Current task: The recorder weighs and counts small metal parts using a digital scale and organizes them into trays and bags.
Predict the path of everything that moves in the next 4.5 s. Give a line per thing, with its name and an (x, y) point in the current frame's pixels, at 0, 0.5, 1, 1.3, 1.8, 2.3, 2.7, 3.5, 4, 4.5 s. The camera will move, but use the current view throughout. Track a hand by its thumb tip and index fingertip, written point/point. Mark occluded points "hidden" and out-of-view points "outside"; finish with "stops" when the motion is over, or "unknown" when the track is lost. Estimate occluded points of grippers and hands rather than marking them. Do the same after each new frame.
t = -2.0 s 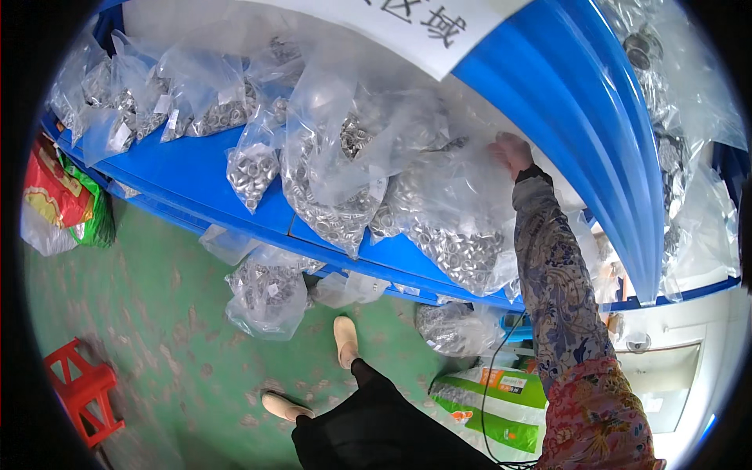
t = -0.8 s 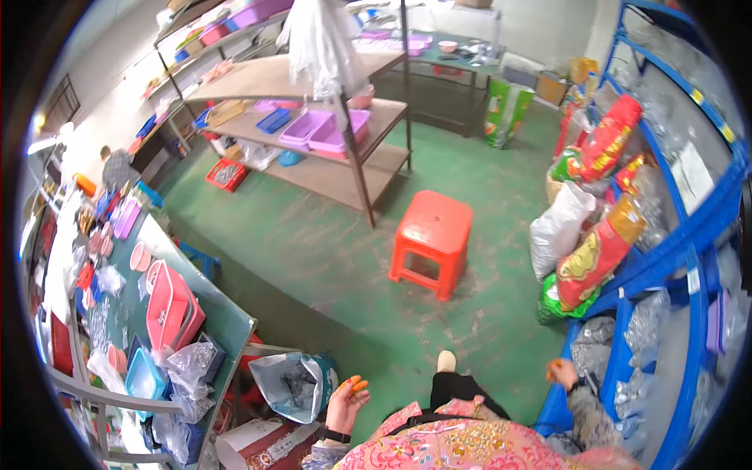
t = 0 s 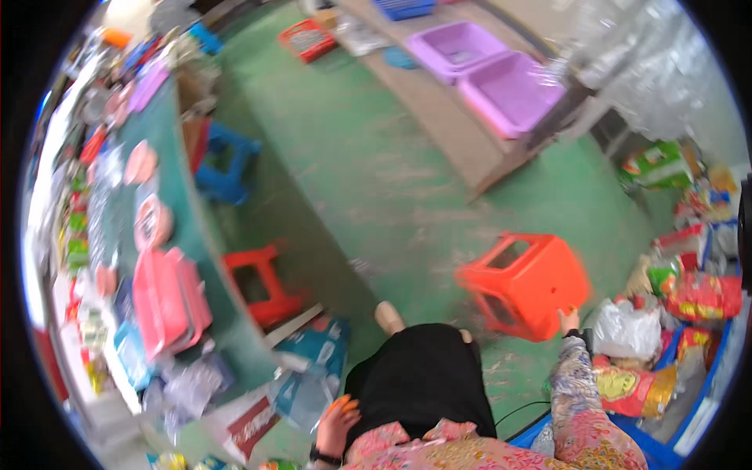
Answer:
red plastic stool: (529, 286) (520, 289) (555, 249) (585, 198) (610, 151) (610, 151) hidden hidden hidden hidden
left hand: (339, 407)/(348, 400) (385, 412)/(389, 406) (412, 367)/(417, 363) (451, 340)/(451, 340) (511, 303)/(506, 303) (361, 338)/(371, 320) (235, 226)/(248, 211) (174, 45)/(181, 41) (172, 27)/(177, 24) outside
right hand: (552, 310)/(561, 307) (516, 323)/(494, 330) (559, 264)/(546, 263) (590, 209)/(587, 211) (564, 230)/(558, 232) (403, 253)/(393, 256) (331, 88)/(327, 95) (290, 6)/(289, 10) (218, 3)/(217, 7) outside

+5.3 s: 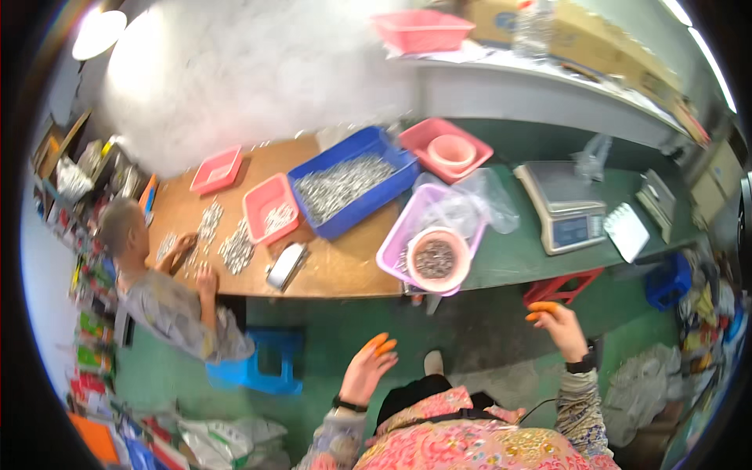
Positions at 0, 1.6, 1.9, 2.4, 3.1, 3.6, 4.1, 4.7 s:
pink perforated basket with label and metal rings: (271, 209) (281, 207) (272, 194) (246, 183) (284, 207) (315, 258) (305, 230) hidden
left hand: (372, 347)/(385, 339) (262, 233)/(265, 234) (258, 224)/(260, 223) (241, 219)/(242, 219) (273, 251)/(277, 246) (304, 297)/(311, 289) (304, 278)/(304, 269) unknown
right hand: (543, 313)/(535, 306) (527, 291)/(527, 288) (527, 282)/(528, 282) (526, 264)/(528, 264) (422, 251)/(427, 229) (374, 275)/(374, 269) (331, 287)/(335, 254) (520, 277)/(509, 267)

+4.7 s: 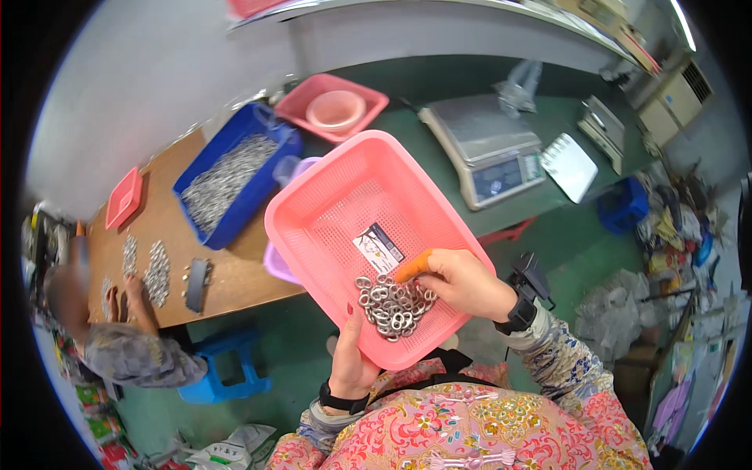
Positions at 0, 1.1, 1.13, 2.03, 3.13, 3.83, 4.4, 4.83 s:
pink perforated basket with label and metal rings: hidden (423, 107) (423, 108) (435, 139) (420, 201) (352, 421) outside outside
right hand: (423, 284)/(407, 273) (558, 141)/(551, 134) (554, 140)/(548, 132) (478, 165)/(462, 156) (470, 197)/(463, 194) (439, 320)/(426, 329) (321, 432)/(313, 435) (321, 456)/(307, 462)

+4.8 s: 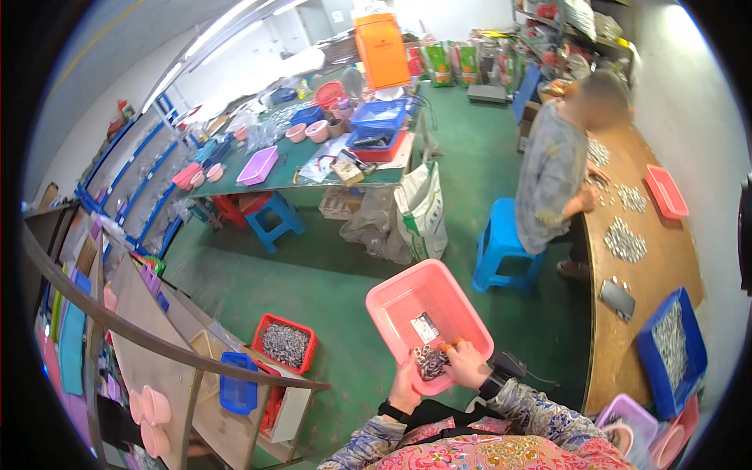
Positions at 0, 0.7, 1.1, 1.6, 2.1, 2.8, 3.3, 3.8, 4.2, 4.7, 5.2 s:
pink perforated basket with label and metal rings: (428, 324) (476, 258) (555, 459) hidden hidden hidden hidden hidden hidden hidden hidden
left hand: (412, 353)/(419, 344) (437, 282)/(443, 274) (520, 449)/(525, 455) unknown
right hand: (447, 364)/(445, 345) (444, 307)/(475, 288) (493, 461)/(515, 452) unknown

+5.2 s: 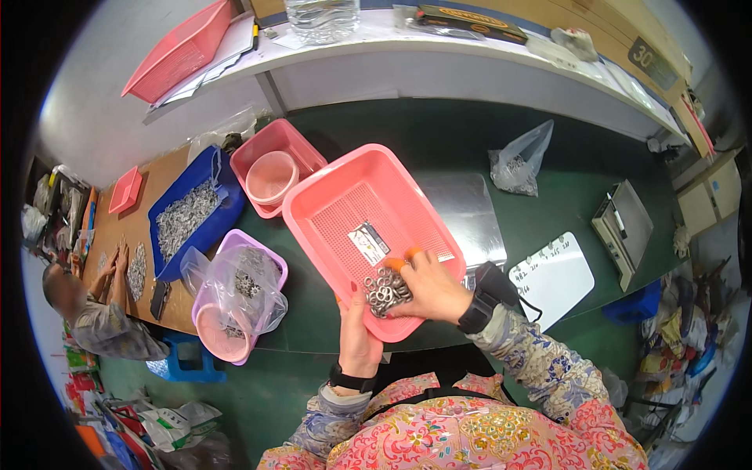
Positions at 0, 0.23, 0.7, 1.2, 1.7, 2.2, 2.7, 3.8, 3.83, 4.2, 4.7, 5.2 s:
pink perforated basket with label and metal rings: (371, 241) (374, 233) (360, 223) (307, 248) (286, 274) (285, 298) (289, 294) (282, 301) stops
handful of small metal rings: hidden (396, 287) (401, 248) (440, 206) (433, 223) (436, 227) (435, 229) (431, 223) (430, 223) (430, 222) (442, 230) (442, 230)
left hand: (358, 289)/(354, 270) (365, 281)/(360, 264) (356, 267)/(357, 250) (305, 293)/(307, 274) (281, 333)/(286, 310) (276, 358)/(283, 336) (277, 354)/(286, 331) (275, 361)/(278, 339) stops
right hand: (397, 308)/(394, 260) (399, 301)/(386, 268) (404, 247)/(391, 238) (437, 205)/(430, 198) (453, 219)/(438, 211) (477, 226)/(463, 221) (481, 243)/(463, 241) (463, 235)/(444, 235) (463, 235)/(444, 235) (461, 236)/(438, 233) (474, 223)/(456, 219) (472, 225)/(453, 221)

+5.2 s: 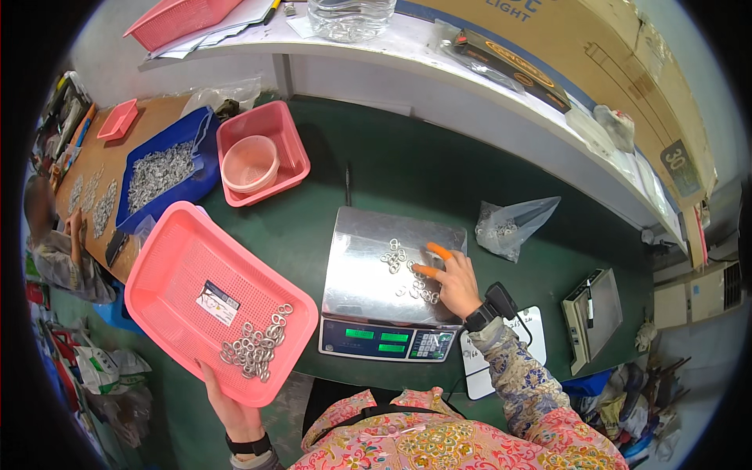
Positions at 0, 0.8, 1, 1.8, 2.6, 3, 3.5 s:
pink perforated basket with label and metal rings: (220, 303) (216, 305) (216, 306) (231, 298) (278, 233) (271, 237) (249, 269)
right hand: (439, 279)/(420, 270) (426, 276)/(404, 268) (427, 272)/(406, 263) (423, 257)/(402, 246) (437, 276)/(430, 261) (446, 350)/(466, 337) (419, 345)/(443, 338)

